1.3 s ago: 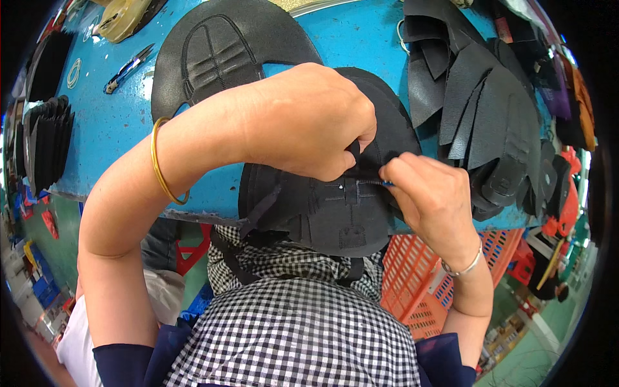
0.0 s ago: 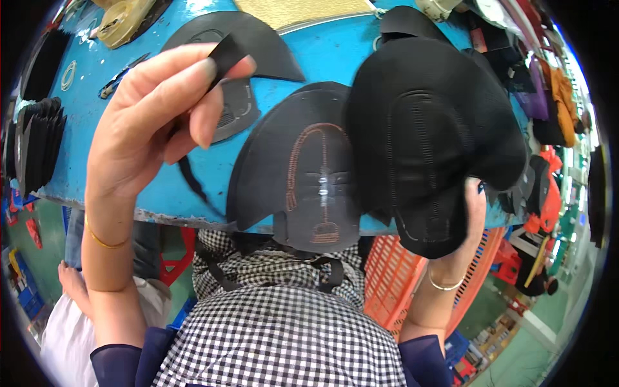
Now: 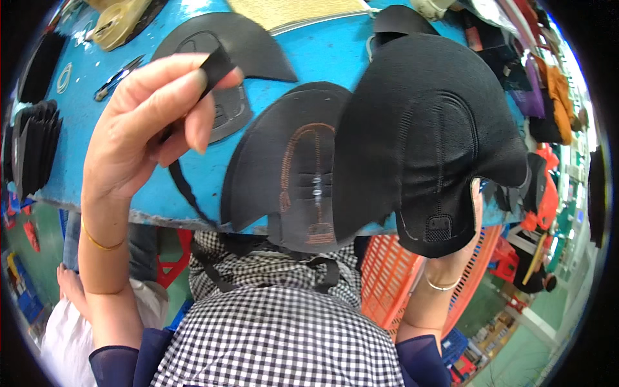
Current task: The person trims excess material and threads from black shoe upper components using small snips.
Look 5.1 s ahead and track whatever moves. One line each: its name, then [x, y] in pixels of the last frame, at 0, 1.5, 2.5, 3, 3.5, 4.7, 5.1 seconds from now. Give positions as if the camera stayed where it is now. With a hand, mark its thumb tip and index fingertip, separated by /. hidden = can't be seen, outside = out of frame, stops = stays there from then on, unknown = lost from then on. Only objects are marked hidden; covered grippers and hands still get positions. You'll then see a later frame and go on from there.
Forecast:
blue-handled thread snips: [481, 185] [368, 208] [348, 172] [287, 214] [337, 192] hidden hidden
long black tape strip: [178, 174] [233, 210] [246, 202] [327, 106] [177, 178] [181, 182] [199, 191]
black shoe upper: [430, 145] [443, 99] stops
black shoe upper: [295, 169] [313, 189] [308, 187] [308, 163] [307, 166] [416, 163] [464, 153]
left hand: [189, 74]/[221, 77] [317, 186]/[315, 180] [305, 154]/[307, 148] [316, 106]/[316, 108] [196, 78]/[213, 83] [191, 93]/[211, 94] [236, 125]/[240, 122]
right hand: [450, 183]/[441, 162] [367, 210]/[372, 199] [343, 184]/[361, 164] [311, 220]/[310, 185] [328, 202]/[327, 190] [448, 217]/[445, 199] [476, 224]/[486, 193]

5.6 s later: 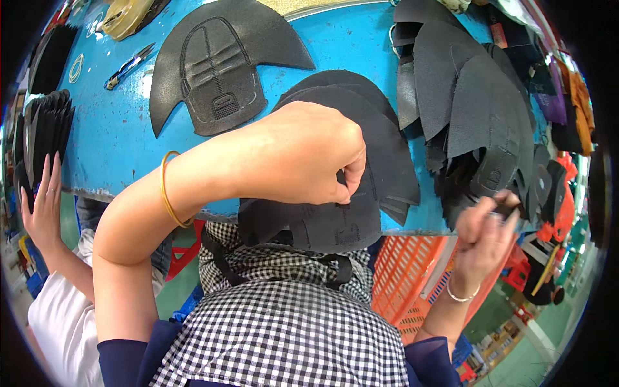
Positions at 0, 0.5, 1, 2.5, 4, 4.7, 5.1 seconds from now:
blue-handled thread snips: [507, 210] [364, 210] [372, 185] hidden [360, 201] [374, 171] [286, 209]
long black tape strip: [342, 180] [340, 172] [277, 213] [203, 184] [274, 212] [281, 196] [220, 171]
black shoe upper: [343, 193] [343, 186] [338, 192] [481, 172] [493, 128] stops
black shoe upper: hidden hidden hidden [331, 168] [331, 184] [329, 181] [325, 157]
left hand: [340, 191]/[338, 184] [332, 174]/[332, 156] [323, 158]/[326, 148] [220, 128]/[211, 119] [320, 159]/[319, 149] [323, 151]/[322, 141] [274, 112]/[271, 115]
right hand: [495, 215]/[499, 192] [385, 207]/[390, 204] [376, 189]/[384, 173] [478, 244]/[497, 211] [376, 203]/[374, 199] [366, 187]/[383, 173] [319, 206]/[320, 182]

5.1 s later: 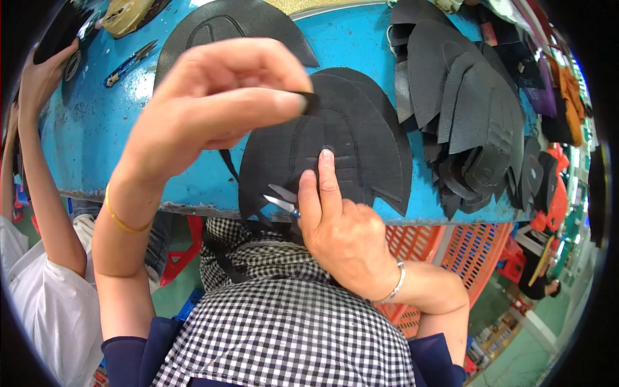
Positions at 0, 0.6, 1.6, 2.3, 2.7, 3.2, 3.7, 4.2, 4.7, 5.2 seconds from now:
blue-handled thread snips: [288, 203] hidden [527, 236] [411, 184] [359, 199] [375, 179] [388, 172] [306, 195] [472, 197] [431, 208]
long black tape strip: [228, 163] [88, 230] [237, 105] [210, 210] [237, 194] [239, 189] [243, 181] [227, 155] [201, 177] [223, 143]
black shoe upper: [324, 150] [389, 133] [499, 103] [499, 103] [499, 103] [499, 103] [499, 103] [499, 103] [499, 103] hidden
black shoe upper: hidden [326, 156] [326, 156] [342, 162] [344, 169] [340, 175] [338, 175] [335, 152] [430, 159] [450, 172]
right hand: [320, 199]/[321, 175] [400, 173]/[404, 158] [511, 230]/[517, 202] [403, 187]/[414, 170] [380, 205]/[384, 201] [378, 186]/[388, 175] [377, 184]/[393, 171] [331, 198]/[338, 175] [446, 186]/[440, 176] [492, 224]/[478, 198]

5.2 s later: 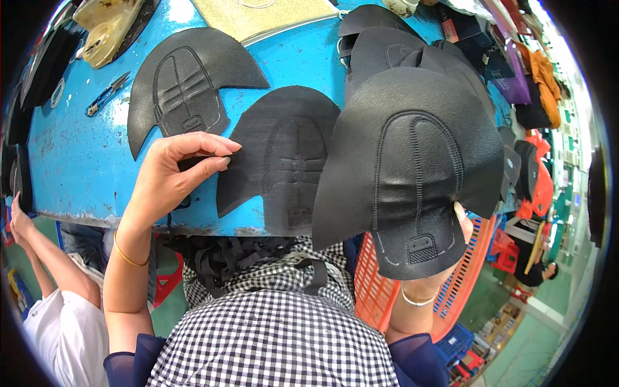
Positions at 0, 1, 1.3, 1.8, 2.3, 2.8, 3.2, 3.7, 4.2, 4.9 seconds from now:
blue-handled thread snips: [392, 211] [316, 233] [376, 187] [361, 183] [317, 207] [326, 208] [325, 193] [335, 179] [306, 223] [354, 224]
long black tape strip: [192, 164] [194, 164] [194, 215] [211, 218] [224, 213] [235, 203] [239, 197] [242, 196] [241, 199] [199, 279]
black shoe upper: [411, 174] [453, 112] stops
black shoe upper: [285, 160] [294, 169] [297, 174] [294, 187] [296, 190] [291, 184] [291, 182] [290, 182] [283, 178] [273, 198]
left hand: [224, 163]/[226, 159] [230, 168]/[232, 162] [275, 184]/[274, 177] [296, 187]/[295, 182] [299, 189]/[301, 181] [288, 159]/[286, 154] [288, 156]/[285, 153] [289, 155]/[287, 152] [292, 153]/[293, 148] [173, 254]/[199, 213]
right hand: [460, 220]/[441, 197] [326, 233]/[313, 206] [362, 193]/[370, 175] [355, 186]/[359, 178] [335, 212]/[336, 208] [335, 207]/[339, 202] [344, 192]/[343, 191] [329, 189]/[347, 172] [318, 216]/[321, 203] [323, 226]/[329, 214]

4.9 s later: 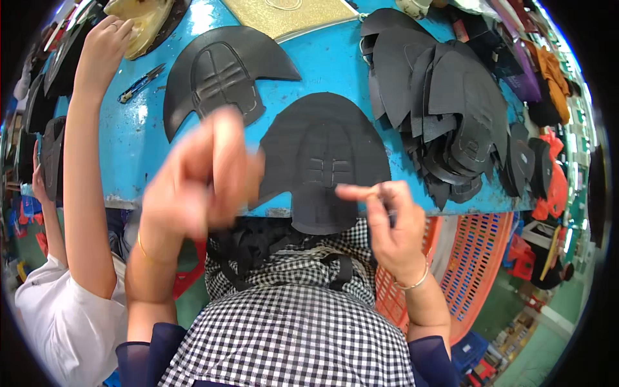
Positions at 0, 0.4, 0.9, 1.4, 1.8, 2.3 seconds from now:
blue-handled thread snips: [385, 206] [353, 203] [403, 286] [386, 298] [401, 281] [507, 188]
long black tape strip: [242, 242] [257, 256] stops
black shoe upper: [324, 160] [311, 161] [342, 219] [358, 236] [365, 206] [465, 97]
left hand: [224, 206]/[250, 175] [282, 285]/[302, 271] [298, 242]/[309, 205] [300, 254]/[318, 210] [305, 224]/[320, 183] [259, 229]/[275, 202]
right hand: [356, 208]/[362, 196] [349, 207]/[349, 189] [374, 280]/[392, 246] [351, 297]/[366, 270] [374, 276]/[392, 270] [504, 175]/[505, 154]

